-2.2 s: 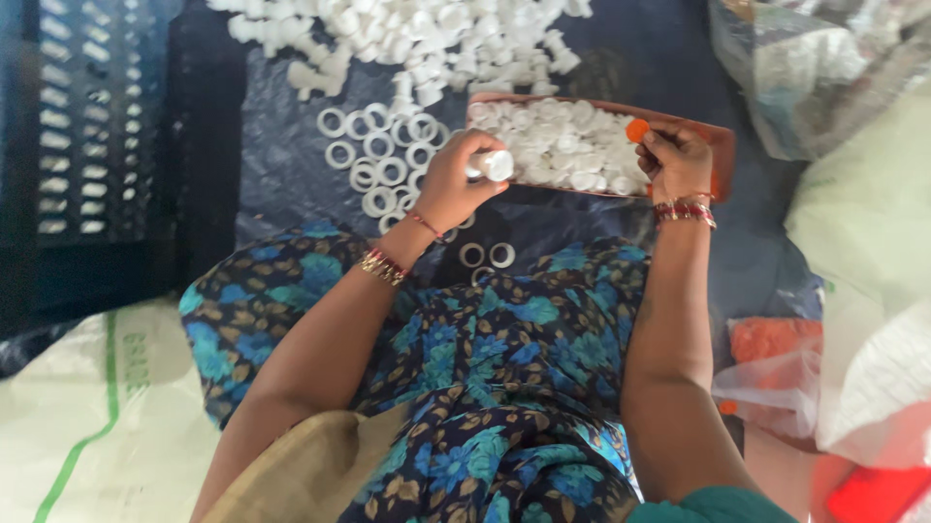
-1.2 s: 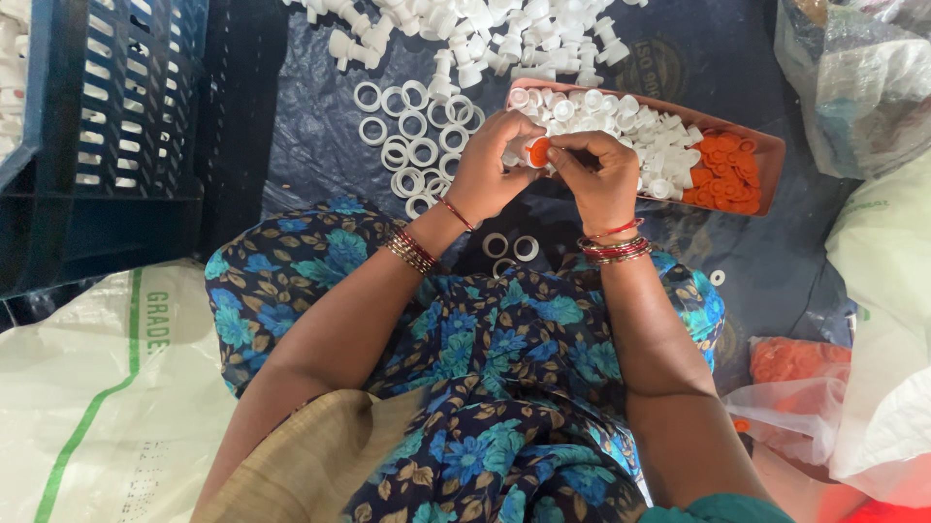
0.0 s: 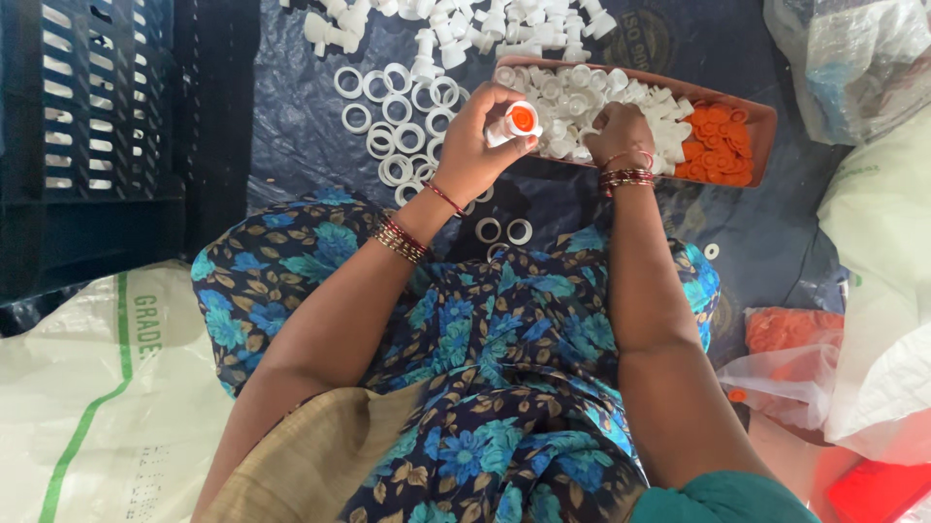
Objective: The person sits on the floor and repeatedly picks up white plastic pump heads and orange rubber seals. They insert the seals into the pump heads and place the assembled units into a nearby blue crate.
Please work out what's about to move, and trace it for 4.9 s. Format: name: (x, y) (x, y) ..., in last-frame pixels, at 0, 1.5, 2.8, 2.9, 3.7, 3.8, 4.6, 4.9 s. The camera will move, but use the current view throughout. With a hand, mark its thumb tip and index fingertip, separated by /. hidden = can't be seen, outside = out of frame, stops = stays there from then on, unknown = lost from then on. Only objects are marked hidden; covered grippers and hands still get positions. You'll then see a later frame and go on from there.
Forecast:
white plastic pump body: (509, 125) (489, 116) (523, 134) (523, 133) (523, 136) (522, 136) (517, 139) (515, 145)
white plastic cap insert: hidden (501, 107) (559, 127) (559, 128) (560, 130) (558, 130) (547, 127) (543, 132)
white plastic ring: hidden hidden (545, 126) (545, 125) (545, 134) (543, 133) (533, 142) (532, 149)
left hand: (534, 141)/(519, 105) (512, 121)/(505, 98) (538, 145)/(527, 112) (537, 146)/(527, 110) (538, 150)/(524, 114) (538, 151)/(524, 116) (531, 135)/(527, 126) (533, 145)/(527, 132)
right hand: (590, 137)/(600, 124) (513, 167)/(511, 147) (545, 145)/(549, 107) (548, 148)/(551, 102) (553, 153)/(566, 78) (549, 149)/(563, 74) (543, 144)/(543, 100) (540, 142)/(539, 105)

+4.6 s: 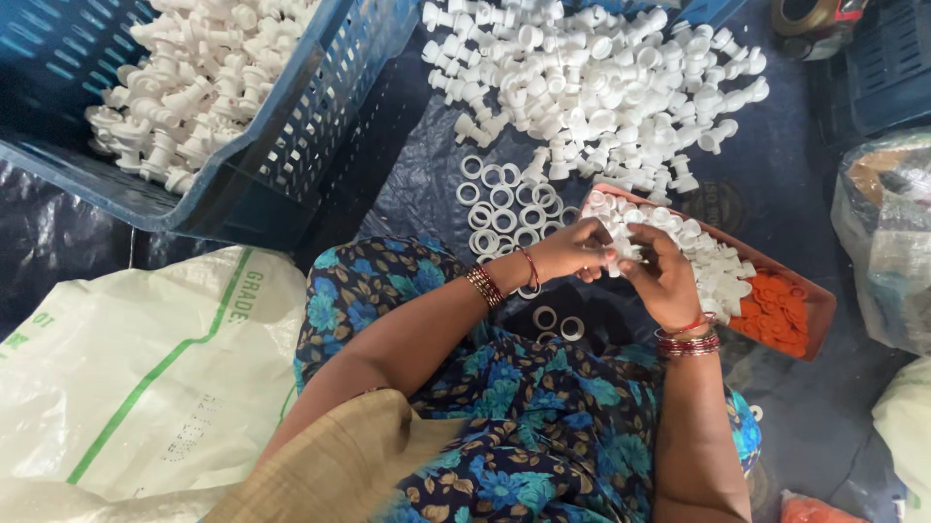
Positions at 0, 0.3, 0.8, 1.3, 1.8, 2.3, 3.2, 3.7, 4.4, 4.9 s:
orange rubber seal: hidden hidden hidden hidden hidden hidden hidden (643, 250) (632, 238) (624, 247)
left hand: (613, 256)/(609, 249) (614, 264)/(609, 253) (611, 271)/(607, 251) (603, 275)/(616, 259) (594, 285)/(585, 263) (594, 248)/(581, 181) (629, 267)/(620, 241) (636, 275)/(638, 239) (623, 265)/(632, 229) (605, 256)/(627, 230)
right hand: (624, 264)/(631, 232) (623, 261)/(627, 235) (621, 261)/(618, 245) (627, 256)/(613, 254) (514, 83)/(523, 71) (592, 188)/(610, 166) (793, 333)/(800, 327) (656, 260)/(664, 254) (656, 263)/(641, 248) (653, 261)/(641, 252)

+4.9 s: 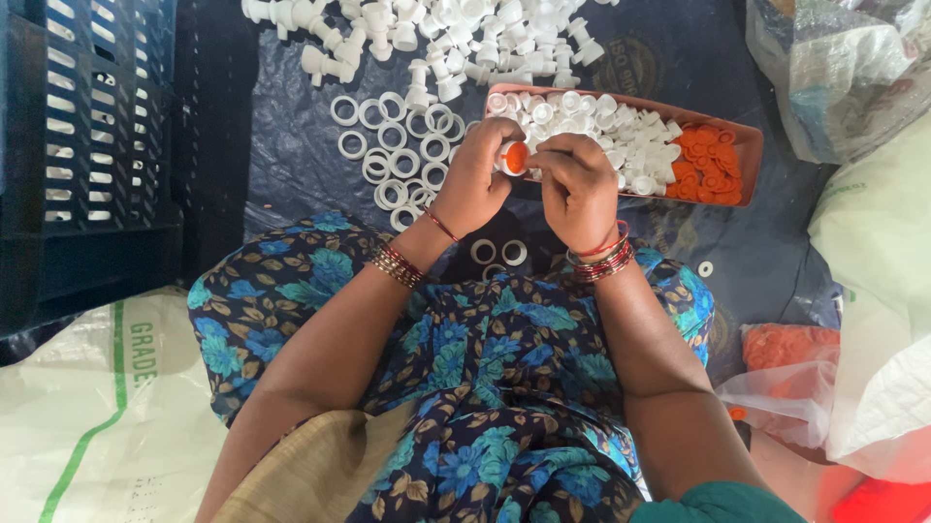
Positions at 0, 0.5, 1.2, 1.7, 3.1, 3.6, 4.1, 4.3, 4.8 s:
white plastic cap insert: hidden hidden hidden (567, 139) (511, 140) (525, 148) (543, 153) (545, 154) (552, 159)
white plastic ring: (514, 253) (514, 253) (514, 253) (514, 253) (512, 249) (558, 158) (533, 152) (532, 155) (536, 166)
left hand: (503, 171)/(516, 135) (513, 163)/(512, 129) (522, 160)/(505, 129) (523, 170)/(517, 138) (518, 157)/(513, 136) (531, 168)/(527, 132) (525, 178)/(513, 143) (526, 178)/(515, 144) (531, 184)/(517, 149)
right hand: (551, 165)/(534, 161) (569, 151)/(567, 135) (579, 180)/(571, 171) (564, 150)/(564, 131) (509, 255)/(513, 217) (560, 158)/(560, 147) (539, 175)/(548, 155) (540, 174)/(554, 150) (539, 178)/(547, 137)

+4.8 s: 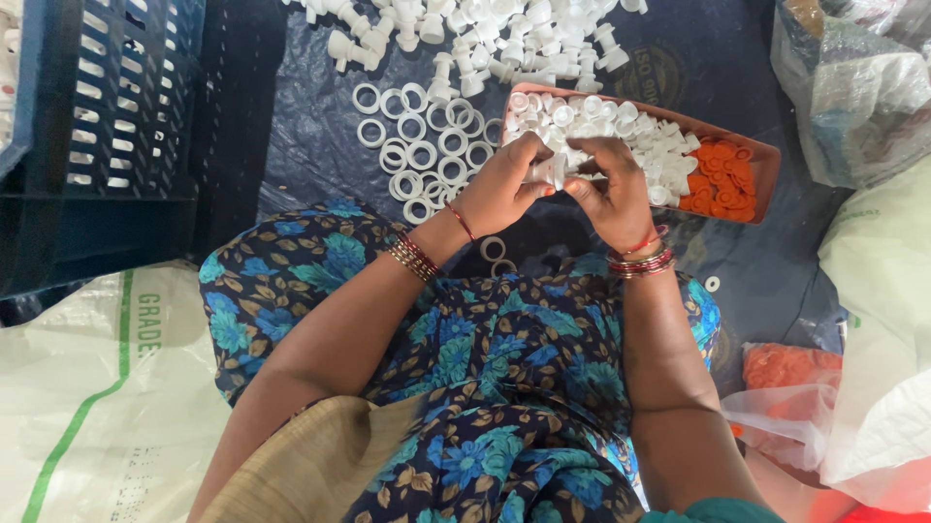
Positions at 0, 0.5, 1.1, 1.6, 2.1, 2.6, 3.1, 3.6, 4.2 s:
left hand: (552, 188)/(541, 153) (549, 184)/(542, 151) (548, 187)/(540, 155) (546, 186)/(542, 154) (543, 191)/(541, 161) (539, 190)/(532, 167) (517, 173)/(519, 127) (499, 190)/(501, 143) (520, 153)/(504, 92)
right hand: (561, 183)/(572, 142) (567, 188)/(580, 127) (561, 196)/(582, 123) (563, 189)/(578, 126) (558, 188)/(565, 156) (547, 189)/(550, 164) (548, 140)/(548, 148) (478, 69)/(453, 47) (520, 132)/(522, 107)

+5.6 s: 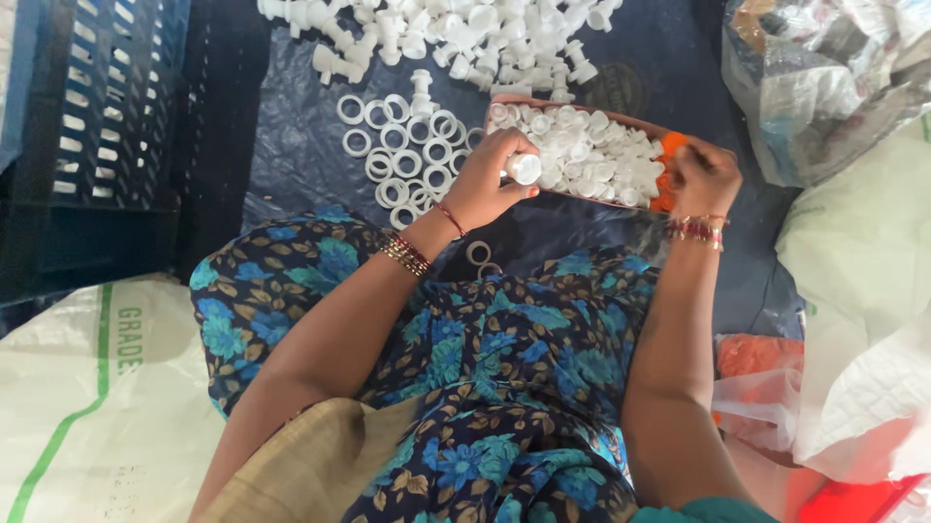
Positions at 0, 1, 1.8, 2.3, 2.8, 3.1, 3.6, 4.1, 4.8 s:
orange rubber seal: (673, 144) (528, 168) (530, 171) (527, 172) (528, 160) (527, 159) (533, 162) hidden hidden
white plastic cap insert: hidden hidden hidden hidden hidden hidden (618, 146) (526, 156) (527, 163)
left hand: (536, 191)/(528, 157) (531, 189)/(527, 152) (534, 191)/(528, 152) (532, 190)/(526, 155) (542, 179)/(532, 151) (540, 175)/(530, 146) (546, 181)/(538, 152) (521, 174)/(521, 134) (529, 187)/(530, 142)
right hand: (681, 151)/(684, 145) (536, 171)/(541, 162) (540, 170)/(541, 161) (536, 170)/(539, 160) (636, 146)/(641, 139) (607, 176)/(616, 165) (607, 154)/(614, 139) (535, 173)/(537, 154) (538, 173)/(549, 160)

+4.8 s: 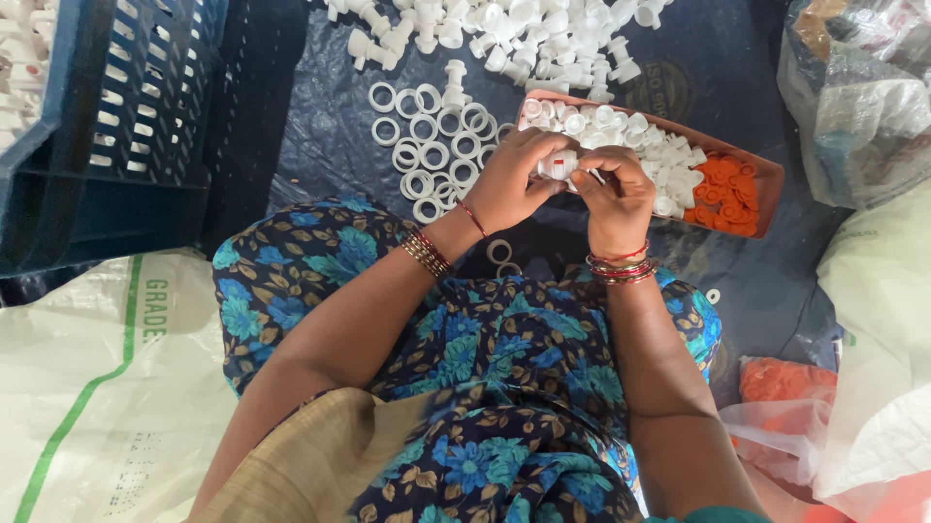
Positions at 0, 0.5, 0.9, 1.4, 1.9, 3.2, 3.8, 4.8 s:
white plastic pump body: (545, 167) (547, 171) (548, 171) (548, 171) (543, 171) (552, 180) (552, 178) (552, 189)
white plastic cap insert: (563, 163) (566, 169) (567, 168) (568, 170) (561, 168) (590, 181) (592, 177) (581, 184)
white plastic ring: (499, 251) (499, 251) (499, 251) (499, 251) (499, 251) (577, 180) (575, 175) (565, 200)
left hand: (563, 188)/(568, 142) (566, 189)/(571, 153) (567, 192)/(572, 150) (571, 194)/(573, 154) (571, 193)/(567, 156) (568, 196)/(559, 165) (567, 193)/(558, 165) (568, 191)/(562, 181)
right hand: (573, 174)/(586, 162) (582, 171)/(590, 155) (583, 180)/(589, 166) (581, 182)/(583, 166) (575, 178)/(575, 163) (577, 200)/(580, 165) (581, 196)/(598, 131) (572, 195)/(574, 163)

